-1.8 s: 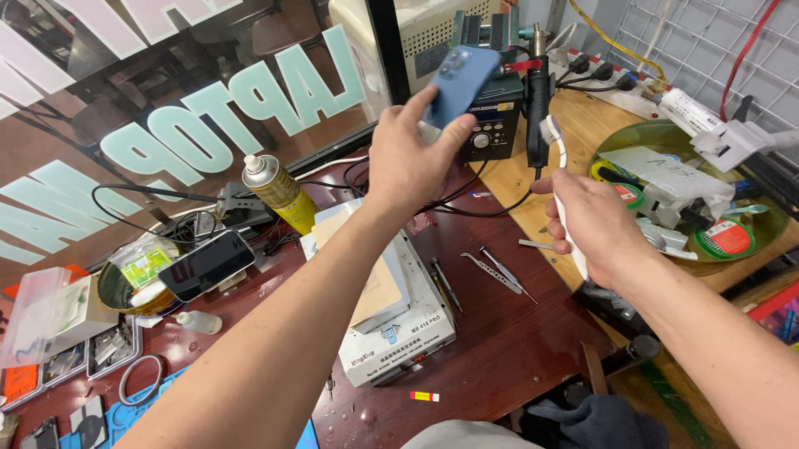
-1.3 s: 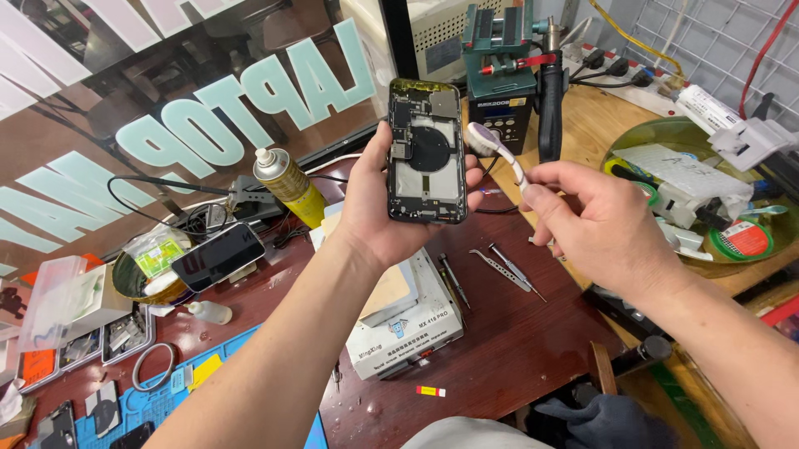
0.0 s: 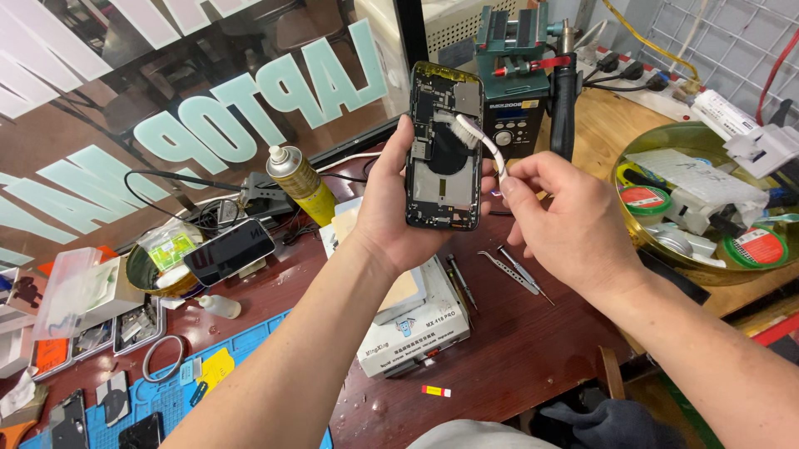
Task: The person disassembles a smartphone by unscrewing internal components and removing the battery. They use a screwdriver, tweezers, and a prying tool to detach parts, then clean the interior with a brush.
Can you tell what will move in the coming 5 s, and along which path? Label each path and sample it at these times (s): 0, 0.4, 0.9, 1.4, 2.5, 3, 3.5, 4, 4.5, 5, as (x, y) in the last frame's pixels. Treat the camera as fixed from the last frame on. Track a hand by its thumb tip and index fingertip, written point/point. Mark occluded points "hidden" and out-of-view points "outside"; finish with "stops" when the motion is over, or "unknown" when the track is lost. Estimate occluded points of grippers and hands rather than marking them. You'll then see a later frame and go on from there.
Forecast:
opened blue smartphone chassis: (444, 146) (435, 142) (445, 141) (447, 143) (445, 149) (456, 151) (474, 136) (469, 154) (457, 170) (402, 183)
white and lilac toothbrush: (503, 172) (518, 149) (501, 163) (498, 162) (518, 199) (504, 211) (541, 148) (513, 153) (492, 165) (462, 282)
curved metal tweezers: (509, 272) (509, 272) (509, 272) (509, 272) (509, 272) (509, 272) (509, 272) (509, 272) (509, 272) (496, 262)
left hand: (399, 116)/(474, 135) (390, 116)/(463, 139) (404, 108)/(478, 134) (406, 111)/(477, 135) (429, 116)/(460, 148) (453, 124)/(471, 153) (457, 113)/(489, 140) (459, 132)/(494, 162) (450, 147)/(483, 175) (381, 158)/(411, 187)
right hand: (508, 187)/(508, 186) (519, 157)/(521, 158) (507, 171)/(505, 173) (508, 169)/(510, 171) (524, 204)/(534, 200) (509, 216)/(517, 213) (499, 166)/(505, 167) (479, 178)/(483, 179) (474, 190)/(476, 193) (498, 264)/(503, 263)

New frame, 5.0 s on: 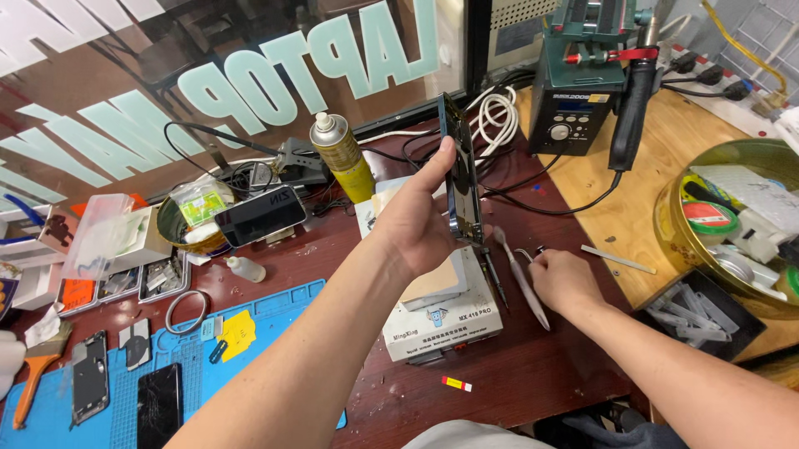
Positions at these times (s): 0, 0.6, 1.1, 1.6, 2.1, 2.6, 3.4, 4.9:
opened blue smartphone chassis: (461, 168) (441, 164) (495, 154) (501, 153) (496, 157) (448, 172) (425, 177) (459, 172)
white and lilac toothbrush: (522, 279) (522, 279) (522, 279) (522, 279) (522, 279) (522, 279) (494, 280) (526, 179)
curved metal tweezers: (533, 261) (539, 224) (544, 192) (546, 194) (555, 188) (561, 267) hidden (548, 290)
left hand: (444, 140)/(468, 174) (410, 137)/(455, 164) (479, 131)/(510, 150) (485, 125)/(523, 153) (477, 130)/(522, 155) (406, 140)/(471, 160) (379, 147)/(453, 164) (415, 141)/(485, 158)
right hand: (536, 263)/(541, 263) (536, 236)/(549, 220) (552, 210)/(555, 193) (554, 211)/(554, 198) (558, 204)/(562, 194) (570, 266)/(576, 265) (504, 287)/(513, 282) (577, 193)/(588, 188)

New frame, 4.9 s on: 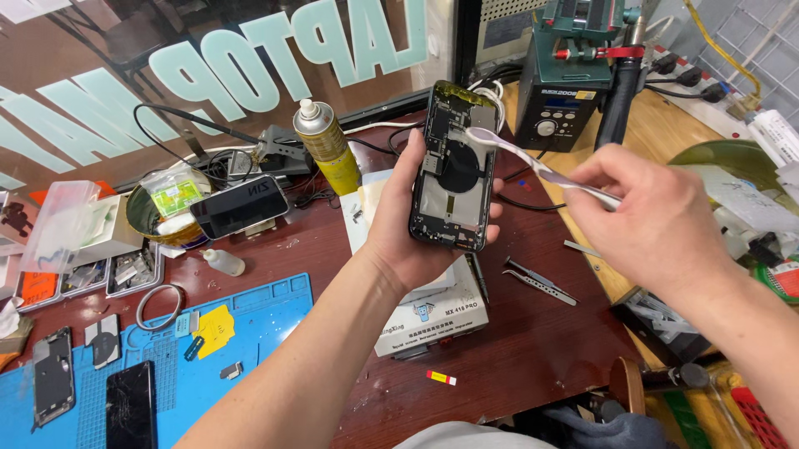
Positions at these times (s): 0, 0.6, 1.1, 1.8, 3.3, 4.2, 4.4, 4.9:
opened blue smartphone chassis: (454, 166) (443, 157) (440, 164) (453, 168) (396, 168) (388, 229) (395, 231) (398, 234)
white and lilac toothbrush: (549, 176) (549, 172) (554, 191) (508, 202) (568, 238) hidden hidden hidden
left hand: (409, 132)/(481, 151) (402, 116)/(476, 147) (393, 124)/(471, 146) (402, 128)/(488, 148) (354, 144)/(419, 147) (357, 214)/(371, 216) (368, 214)/(378, 220) (369, 272)/(359, 242)
right hand: (573, 191)/(584, 185) (590, 187)/(595, 177) (588, 204)/(587, 195) (544, 213)/(542, 202) (571, 244)/(572, 242) (440, 230)/(438, 223) (435, 227)/(433, 218) (420, 235)/(423, 227)

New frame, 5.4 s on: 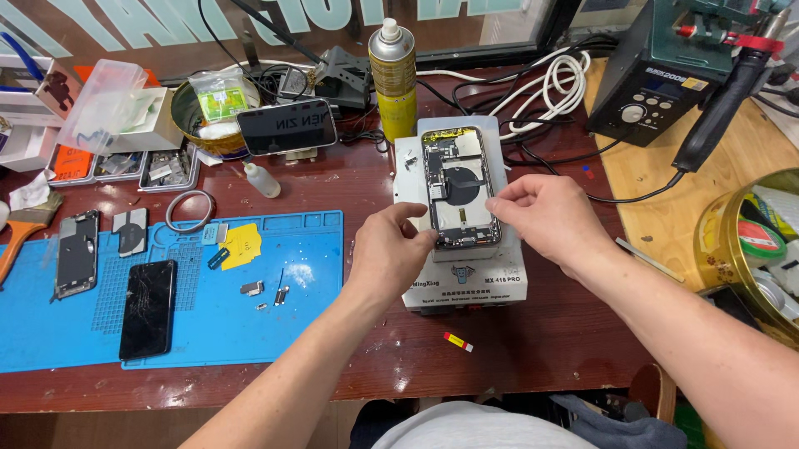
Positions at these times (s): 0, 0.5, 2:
left hand: (433, 235)/(420, 211) (419, 235)/(418, 213) (452, 254)/(421, 193)
right hand: (492, 205)/(499, 206) (488, 204)/(493, 197) (446, 218)/(456, 216)

